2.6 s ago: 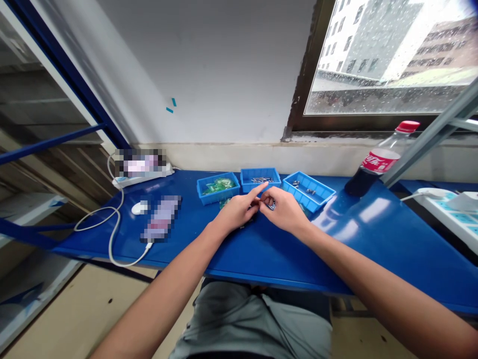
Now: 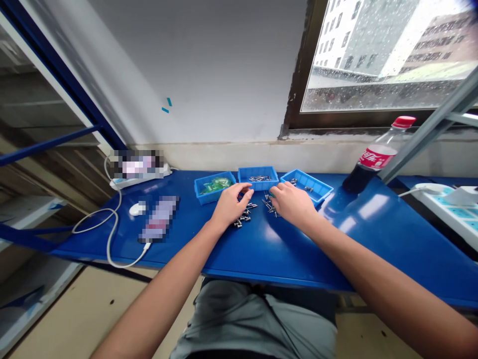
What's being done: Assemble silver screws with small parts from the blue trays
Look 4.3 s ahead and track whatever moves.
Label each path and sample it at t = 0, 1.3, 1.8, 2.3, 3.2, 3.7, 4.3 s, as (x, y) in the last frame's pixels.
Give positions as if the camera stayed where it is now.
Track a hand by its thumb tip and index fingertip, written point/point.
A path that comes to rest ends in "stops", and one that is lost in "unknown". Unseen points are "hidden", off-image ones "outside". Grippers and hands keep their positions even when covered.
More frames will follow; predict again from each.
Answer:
small green plastic bag: hidden (255, 193) (260, 187) (253, 189) (254, 187) (262, 186) (254, 186)
left hand: (254, 192)/(254, 187) (259, 200)/(253, 176) (256, 197)/(257, 181) (256, 194)/(258, 194) (254, 192)/(254, 188) stops
right hand: (274, 197)/(273, 199) (261, 196)/(262, 187) (261, 194)/(265, 186) (261, 192)/(260, 186) (261, 191)/(264, 183) (261, 193)/(264, 190) (259, 195)/(260, 187)

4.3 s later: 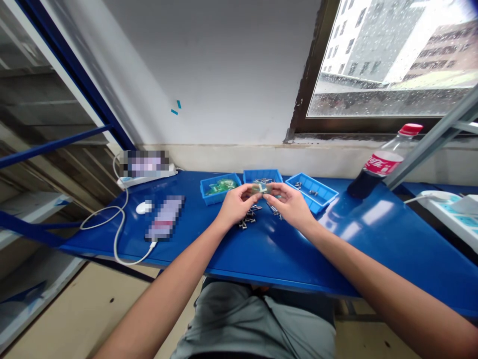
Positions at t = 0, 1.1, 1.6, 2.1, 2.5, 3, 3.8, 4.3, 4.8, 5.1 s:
small green plastic bag: (261, 187) (258, 194) (292, 178) (275, 184) (252, 190) (214, 187) hidden hidden hidden hidden
silver screw: hidden hidden hidden hidden hidden hidden hidden (259, 211) (267, 195) (267, 196)
left hand: (262, 196)/(262, 189) (263, 199)/(260, 187) (261, 198)/(263, 196) (258, 200)/(258, 182) (251, 192)/(257, 187) (212, 186)/(216, 183) (248, 178)/(251, 174) (260, 190)/(264, 190) (264, 202)/(273, 193) (265, 200)/(271, 190)
right hand: (266, 197)/(266, 189) (265, 199)/(267, 197) (296, 181)/(294, 178) (284, 187)/(280, 184) (269, 196)/(267, 187) (253, 221)/(243, 216) (258, 218)/(255, 220) (263, 217)/(257, 221) (272, 197)/(268, 196) (271, 199)/(269, 196)

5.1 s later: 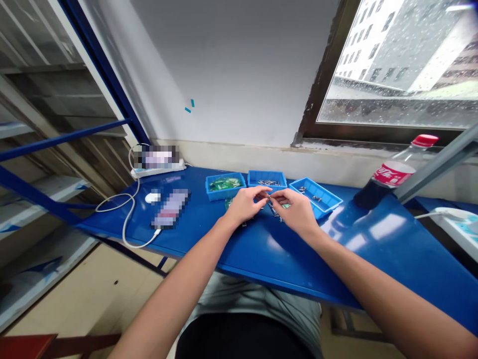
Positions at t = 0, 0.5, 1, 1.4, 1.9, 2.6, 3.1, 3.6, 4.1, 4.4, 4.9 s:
small green plastic bag: hidden hidden hidden hidden hidden hidden hidden (279, 195) (267, 190) (270, 188) (267, 194)
silver screw: (269, 196) (270, 198) (268, 197) (270, 197) (268, 198) (289, 185) hidden hidden hidden hidden hidden
left hand: (266, 200)/(273, 191) (271, 198)/(273, 201) (265, 200)/(270, 197) (266, 200)/(272, 195) (270, 199)/(273, 196) (267, 199)/(272, 197) (266, 200)/(270, 198) (272, 201)/(274, 188) (268, 194)/(270, 180) (268, 194)/(268, 177) (272, 199)/(274, 195)
right hand: (273, 200)/(271, 197) (273, 200)/(270, 198) (272, 199)/(269, 196) (272, 200)/(272, 193) (272, 200)/(270, 198) (292, 189)/(286, 185) (282, 205)/(277, 202) (286, 193)/(279, 192) (271, 197)/(273, 188) (273, 194)/(279, 186) (274, 192)/(274, 189)

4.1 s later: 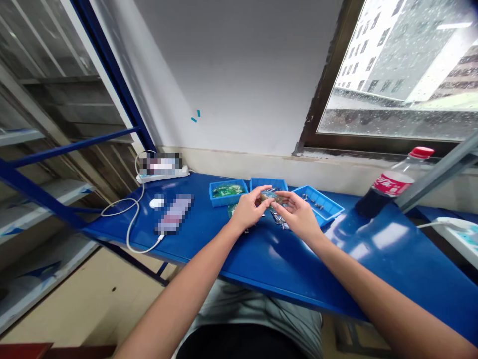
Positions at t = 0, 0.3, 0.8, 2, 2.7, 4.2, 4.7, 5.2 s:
small green plastic bag: (270, 197) (273, 196) (270, 202) (268, 199) (272, 201) (269, 196) (236, 191) hidden
left hand: (271, 201)/(273, 188) (271, 201)/(271, 185) (275, 206)/(277, 202) (272, 204)/(274, 198) (276, 208)/(276, 199) (267, 200)/(271, 195) (237, 189)/(239, 187) (249, 188)/(250, 181)
right hand: (274, 205)/(275, 196) (276, 202)/(282, 194) (277, 199)/(277, 196) (274, 203)/(273, 199) (280, 197)/(275, 199) (275, 202)/(277, 195) (265, 223)/(257, 220) (271, 215)/(261, 214)

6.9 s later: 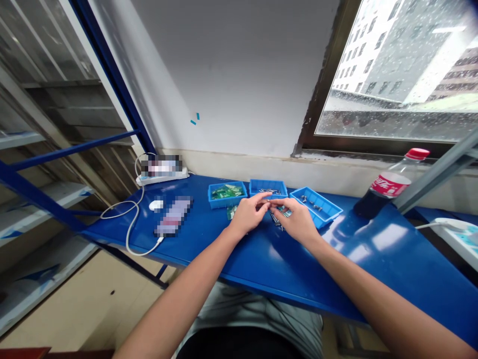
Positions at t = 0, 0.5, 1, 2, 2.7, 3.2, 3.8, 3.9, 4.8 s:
silver screw: (270, 204) (272, 204) (270, 206) (274, 204) (279, 190) (272, 207) hidden hidden hidden
left hand: (270, 206)/(274, 194) (271, 204)/(271, 189) (274, 204)/(272, 203) (274, 205)/(277, 205) (264, 214)/(267, 208) (258, 212)/(268, 208) (267, 208)/(270, 199) (266, 207)/(270, 199) (263, 204)/(269, 201)
right hand: (274, 209)/(270, 204) (276, 203)/(275, 208) (271, 209)/(269, 213) (273, 207)/(273, 209) (279, 192)/(275, 201) (274, 202)/(274, 214) (270, 210)/(267, 208) (271, 210)/(267, 208) (270, 224)/(265, 225)

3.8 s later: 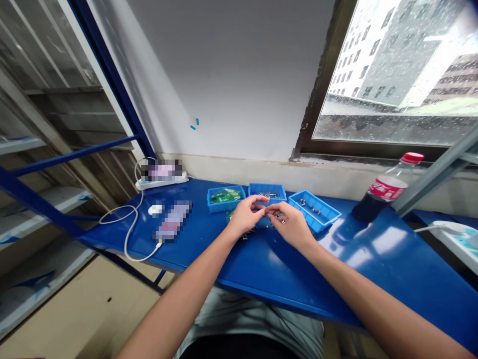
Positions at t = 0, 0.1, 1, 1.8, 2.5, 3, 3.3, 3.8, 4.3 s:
silver screw: hidden hidden (264, 223) (270, 209) (274, 210) (267, 204) stops
left hand: (266, 212)/(269, 203) (265, 211)/(269, 203) (262, 208)/(268, 205) (271, 212)/(275, 204) (272, 214)/(274, 196) (272, 208)/(272, 203) (271, 209)/(265, 210) (271, 208)/(264, 210) (267, 200)/(270, 204)
right hand: (269, 214)/(266, 212) (270, 214)/(266, 212) (270, 228)/(265, 230) (272, 217)/(269, 211) (276, 211)/(277, 216) (271, 211)/(270, 219) (270, 212)/(270, 218) (268, 214)/(267, 219) (270, 209)/(271, 213)

